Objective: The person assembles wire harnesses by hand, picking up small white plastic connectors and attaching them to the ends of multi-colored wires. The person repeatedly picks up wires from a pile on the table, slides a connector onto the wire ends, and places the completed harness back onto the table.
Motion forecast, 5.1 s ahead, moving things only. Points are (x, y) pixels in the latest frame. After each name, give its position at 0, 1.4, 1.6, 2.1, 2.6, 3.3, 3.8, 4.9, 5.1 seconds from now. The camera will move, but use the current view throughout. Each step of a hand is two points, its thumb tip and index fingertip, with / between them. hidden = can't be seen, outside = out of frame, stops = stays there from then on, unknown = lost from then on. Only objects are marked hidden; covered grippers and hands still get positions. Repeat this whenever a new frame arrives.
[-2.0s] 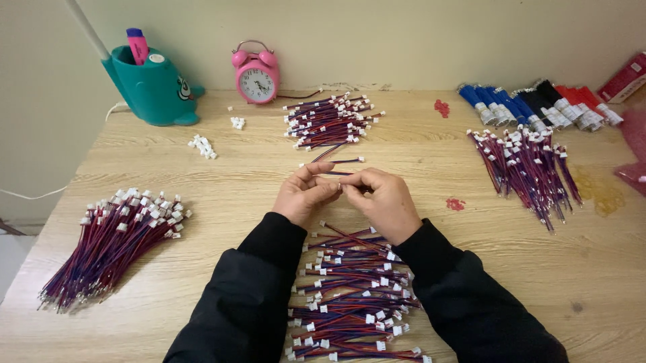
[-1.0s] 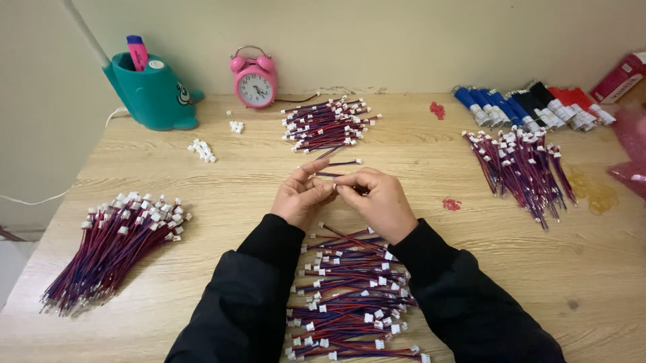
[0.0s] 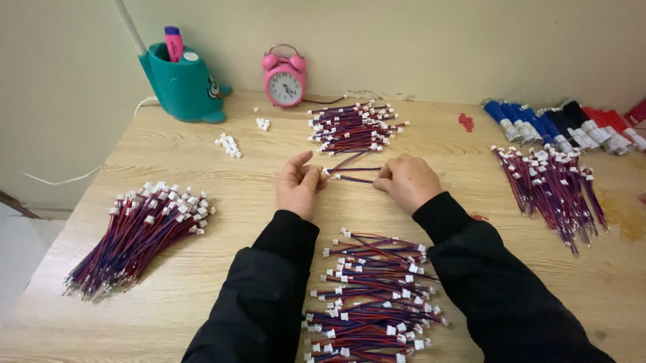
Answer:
red and blue wire harness with white connectors: (356, 179) (385, 195) (384, 200) (380, 203) (381, 201) (371, 184) (359, 180) (370, 186) (371, 186)
left hand: (318, 169)/(311, 155) (358, 182)/(357, 183) (355, 182)/(356, 181) (355, 181)/(355, 181) (355, 181)/(356, 182) (351, 177)/(353, 176) (346, 174)/(344, 169) (353, 182)/(345, 164) (353, 180)/(346, 164)
right hand: (373, 183)/(380, 178) (481, 220)/(473, 213) (468, 224)/(463, 218) (462, 209)/(463, 208) (457, 220)/(464, 217) (393, 189)/(391, 180) (365, 184)/(366, 174) (361, 188)/(361, 181) (357, 189)/(358, 183)

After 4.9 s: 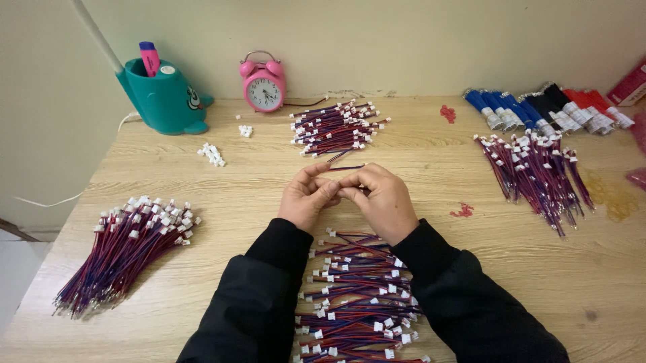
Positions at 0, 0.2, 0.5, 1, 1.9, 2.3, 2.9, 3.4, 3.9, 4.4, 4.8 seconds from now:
red and blue wire harness with white connectors: (351, 188) (352, 187) (351, 189) (354, 190) (345, 192) (338, 156) (333, 152) hidden hidden hidden hidden
red and blue wire harness with white connectors: (336, 156) (336, 156) (336, 156) (336, 156) (336, 156) (345, 162) (359, 172) (369, 179) (369, 176) (369, 173) (368, 185)
left hand: (336, 184)/(328, 167) (335, 182)/(329, 167) (329, 183)/(325, 167) (334, 183)/(331, 168) (340, 190)/(333, 167) (293, 166)/(290, 159) (306, 165)/(306, 159) (331, 181)/(335, 177) (333, 185)/(334, 176) stops
right hand: (340, 190)/(340, 183) (336, 192)/(337, 186) (337, 192)/(335, 185) (339, 192)/(338, 185) (346, 199)/(340, 190) (355, 174)/(354, 169) (340, 154)/(340, 153) (434, 166)/(433, 160) (453, 215)/(455, 211) (454, 194)/(455, 189) (461, 196)/(455, 193)

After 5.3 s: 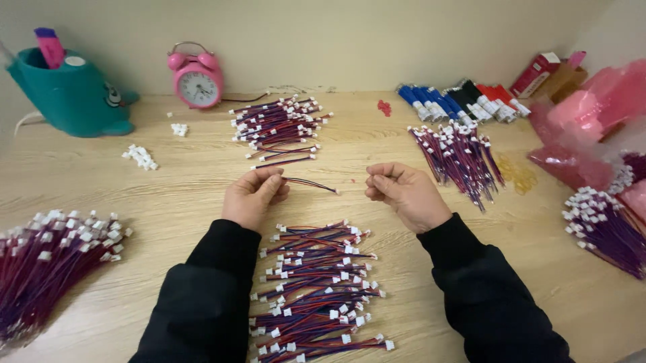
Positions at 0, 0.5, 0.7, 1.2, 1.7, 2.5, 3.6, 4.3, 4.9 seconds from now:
red and blue wire harness with white connectors: (306, 182) (289, 177) (288, 173) (293, 174) (295, 178) (294, 182) (286, 151) hidden hidden
red and blue wire harness with white connectors: (284, 162) (284, 162) (284, 162) (284, 162) (284, 162) (284, 162) (284, 162) (301, 177) (304, 174)
left hand: (279, 177)/(281, 170) (281, 177)/(281, 168) (277, 176)/(277, 167) (279, 178)/(273, 163) (284, 182)/(277, 165) (283, 183)/(276, 164) (265, 180)/(253, 158) (269, 172)/(271, 171) (270, 177)/(270, 171)
right hand: (375, 177)/(370, 171) (291, 177)/(292, 167) (292, 182)/(293, 169) (292, 177)/(285, 171) (287, 183)/(287, 176) (292, 183)/(285, 177) (293, 166)/(299, 160) (350, 161)/(352, 159) (353, 185)/(356, 182)

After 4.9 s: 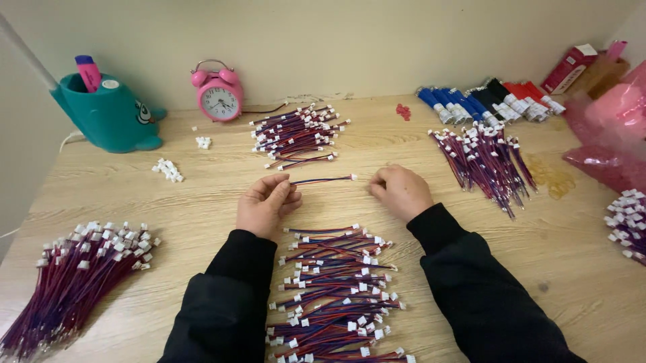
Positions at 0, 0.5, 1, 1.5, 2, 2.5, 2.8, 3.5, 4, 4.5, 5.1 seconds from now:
red and blue wire harness with white connectors: (320, 179) (321, 181) (321, 182) (319, 182) (318, 181) (307, 181) (302, 178) (300, 183) stops
right hand: (369, 189)/(372, 186) (377, 180)/(378, 179) (360, 188)/(363, 187) (368, 182)/(370, 179) (361, 184)/(365, 186) (324, 174)/(320, 169) (304, 181)/(299, 172) (293, 185)/(283, 168) (291, 187)/(289, 183) stops

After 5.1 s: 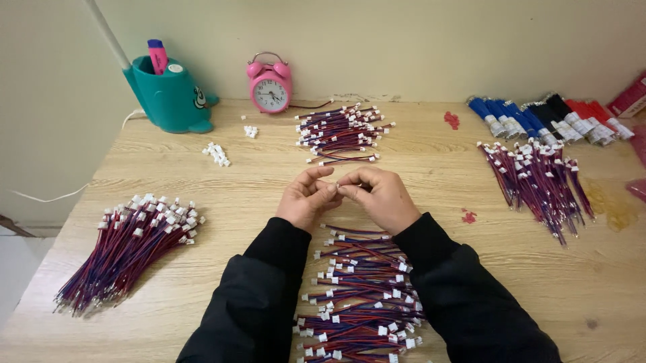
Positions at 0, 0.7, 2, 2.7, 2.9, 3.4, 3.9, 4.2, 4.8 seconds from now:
red and blue wire harness with white connectors: (344, 187) (345, 187) (347, 166) (345, 174) stops
red and blue wire harness with white connectors: (348, 159) (348, 159) hidden (359, 181) (359, 182) (355, 183) (352, 180) (343, 180) (339, 184)
left hand: (335, 188)/(330, 172) (339, 190)/(335, 171) (322, 173)/(317, 165) (324, 180)/(324, 170) (324, 180)/(323, 172) (323, 179)/(326, 175) stops
right hand: (338, 191)/(337, 183) (344, 193)/(338, 184) (370, 167)/(366, 160) (478, 220)/(466, 213) (466, 217)/(453, 206) (443, 214)/(445, 212) (419, 189)/(417, 182) (363, 180)/(358, 173) (346, 183)/(348, 179)

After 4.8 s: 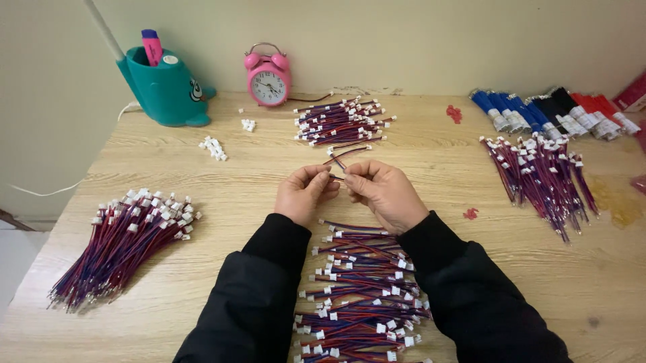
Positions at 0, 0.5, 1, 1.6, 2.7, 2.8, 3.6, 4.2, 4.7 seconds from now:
red and blue wire harness with white connectors: (339, 178) (339, 179) (342, 178) (352, 183) (345, 184) (345, 184) (341, 153) hidden hidden
red and blue wire harness with white connectors: (348, 151) (348, 151) (348, 151) (348, 151) (348, 151) (348, 151) (353, 167) (356, 177) (360, 187)
left hand: (325, 173)/(329, 169) (330, 176)/(327, 166) (331, 175)/(326, 162) (337, 182)/(330, 166) (341, 185)/(337, 167) (341, 187)/(336, 167) (320, 176)/(310, 158) (324, 176)/(325, 170) (326, 177)/(327, 171)
right hand: (346, 177)/(348, 173) (342, 183)/(344, 171) (339, 180)/(338, 172) (336, 186)/(337, 171) (347, 190)/(343, 180) (346, 191)/(342, 181) (356, 157)/(353, 151) (421, 159)/(418, 155) (467, 213)/(461, 209)

